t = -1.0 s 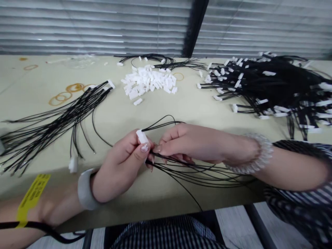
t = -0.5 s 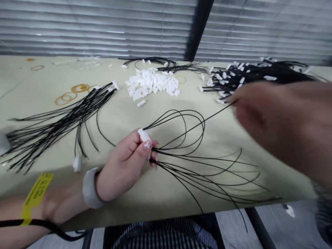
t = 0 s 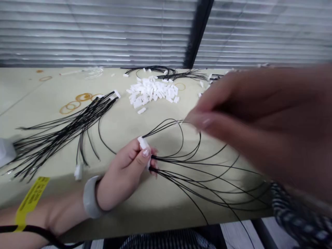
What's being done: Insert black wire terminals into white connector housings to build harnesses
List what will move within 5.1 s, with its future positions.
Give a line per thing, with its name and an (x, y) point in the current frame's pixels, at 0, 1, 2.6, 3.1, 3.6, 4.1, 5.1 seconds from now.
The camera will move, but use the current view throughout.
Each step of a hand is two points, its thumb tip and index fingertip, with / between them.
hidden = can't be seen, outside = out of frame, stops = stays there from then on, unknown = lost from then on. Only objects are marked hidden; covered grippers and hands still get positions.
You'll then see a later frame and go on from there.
black wire harness with white connectors: (174, 158) (170, 171) (168, 145) (170, 148) (175, 153) (170, 162) (169, 157)
left hand: (153, 148)/(155, 155) (158, 153)/(157, 162) (145, 136)/(146, 143) (145, 133)/(145, 145) (151, 136)/(150, 146) (157, 145)/(156, 156) (155, 142)/(155, 153)
right hand: (188, 126)/(195, 131) (158, 135)/(167, 147) unknown

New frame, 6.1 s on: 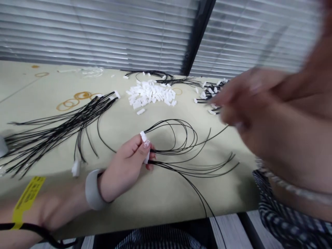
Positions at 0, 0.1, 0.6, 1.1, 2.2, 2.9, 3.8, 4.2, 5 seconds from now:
black wire harness with white connectors: (171, 152) (171, 153) (170, 157) (172, 160) (169, 159) (171, 161) (177, 152) (175, 153) (169, 142)
left hand: (153, 140)/(153, 150) (154, 141)/(154, 150) (156, 148)/(158, 154) (157, 150)/(156, 159) (155, 146)/(155, 157) (158, 150)/(157, 162) (149, 144)/(152, 150) (145, 141)/(149, 146) (146, 134)/(148, 143)
right hand: (214, 98)/(214, 48) (188, 119)/(183, 109) (166, 133)/(176, 143) (166, 135)/(176, 143) (168, 135)/(181, 143) (167, 138)/(179, 145) (191, 131)/(191, 138) (164, 160)/(169, 166) (266, 81)/(251, 58)

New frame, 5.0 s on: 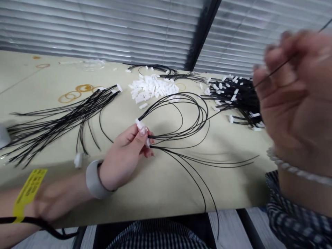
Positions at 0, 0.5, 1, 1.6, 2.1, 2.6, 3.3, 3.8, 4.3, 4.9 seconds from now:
black wire harness with white connectors: (172, 136) (169, 147) (169, 148) (166, 149) (170, 142) (171, 142) (168, 147) (169, 152) (170, 141) (169, 136)
left hand: (149, 128)/(150, 137) (153, 132)/(155, 143) (153, 133)/(155, 144) (155, 134)/(154, 145) (148, 130)/(151, 141) (149, 130)/(152, 140) (151, 133)/(154, 145) (153, 134)/(153, 148) (149, 128)/(150, 139) (143, 125)/(147, 133)
right hand: (281, 72)/(265, 47) (169, 129)/(168, 136) (169, 131)/(168, 136) (165, 133)/(161, 140) (191, 165)/(197, 174) unknown

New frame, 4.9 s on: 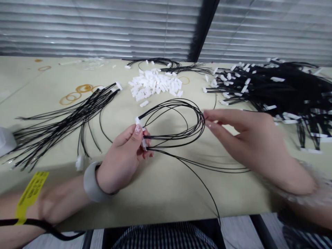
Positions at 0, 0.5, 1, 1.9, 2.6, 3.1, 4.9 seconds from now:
black wire harness with white connectors: (171, 137) (166, 142) (166, 143) (162, 146) (163, 147) (168, 142) (169, 139)
left hand: (143, 125)/(147, 133) (147, 126)/(149, 136) (147, 128)/(149, 139) (150, 132)/(154, 140) (150, 130)/(151, 144) (145, 128)/(149, 139) (146, 129)/(149, 138)
right hand: (213, 123)/(206, 119) (174, 126)/(172, 134) (180, 118)/(185, 129) (159, 134)/(164, 141) (162, 129)/(163, 135) (187, 167)/(199, 176) unknown

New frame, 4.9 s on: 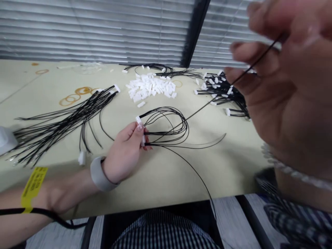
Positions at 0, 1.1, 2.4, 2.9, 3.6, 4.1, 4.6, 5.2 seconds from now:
black wire harness with white connectors: (165, 133) (161, 140) (164, 137) (162, 142) stops
left hand: (145, 124)/(148, 133) (148, 127)/(153, 134) (141, 124)/(144, 133) (146, 128)/(150, 138) (149, 130)/(150, 139) (152, 129)/(151, 137) (152, 129)/(151, 138) (151, 130)/(152, 141)

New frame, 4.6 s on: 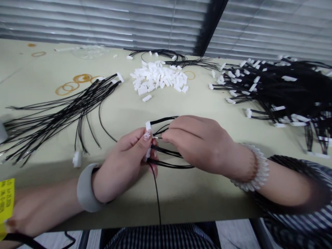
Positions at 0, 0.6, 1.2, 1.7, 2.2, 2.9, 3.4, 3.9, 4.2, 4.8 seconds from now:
black wire harness with white connectors: (167, 151) (168, 152) (164, 150) (175, 145) (177, 146) (172, 152) (175, 156) (177, 158) (184, 161) hidden
left hand: (159, 133)/(157, 144) (157, 134)/(158, 147) (156, 133)/(159, 144) (149, 130)/(153, 142) (150, 130)/(154, 145) (155, 134)/(155, 152) (158, 137)/(158, 154) (162, 139)/(158, 157) (168, 149)/(166, 160) (118, 76)/(111, 77)
right hand: (169, 140)/(167, 142) (169, 135)/(170, 141) (164, 137)/(167, 144) (259, 201)/(263, 209) unknown

